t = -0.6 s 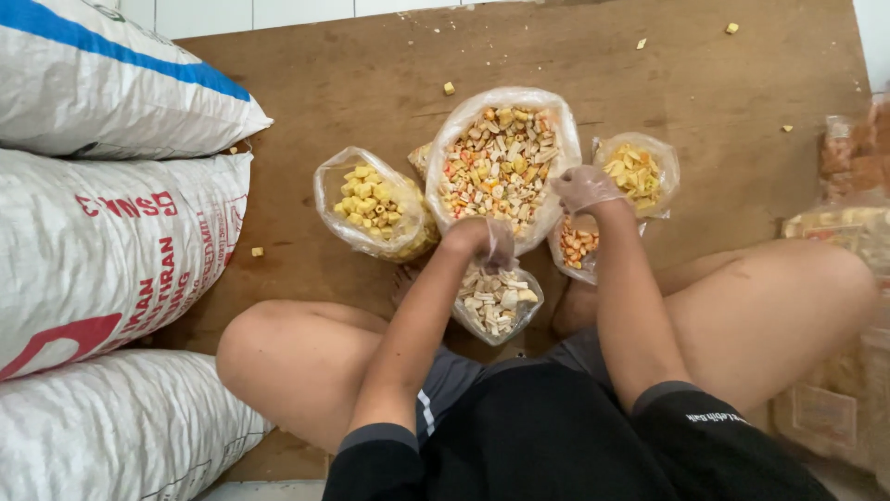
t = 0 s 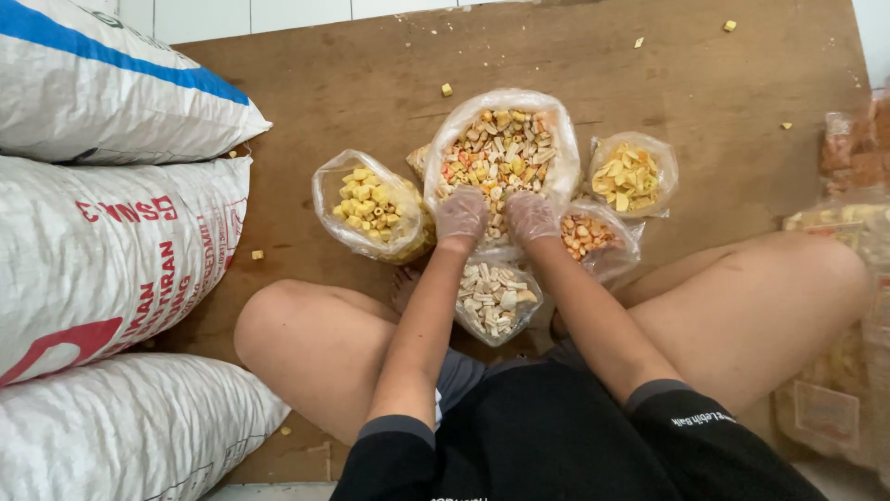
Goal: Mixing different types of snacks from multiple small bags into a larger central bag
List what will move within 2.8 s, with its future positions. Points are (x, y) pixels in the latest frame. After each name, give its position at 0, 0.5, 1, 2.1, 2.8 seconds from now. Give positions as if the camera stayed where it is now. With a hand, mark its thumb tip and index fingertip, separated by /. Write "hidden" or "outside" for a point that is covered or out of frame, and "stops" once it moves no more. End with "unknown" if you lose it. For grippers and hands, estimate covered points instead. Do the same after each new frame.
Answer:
left hand: (477, 204)/(475, 210) (479, 206)/(481, 210) (473, 159)/(475, 146) (410, 189)/(398, 190) (458, 200)/(450, 207)
right hand: (515, 217)/(515, 219) (502, 204)/(507, 200) (513, 159)/(510, 153) (510, 187)/(512, 183) (496, 209)/(497, 200)

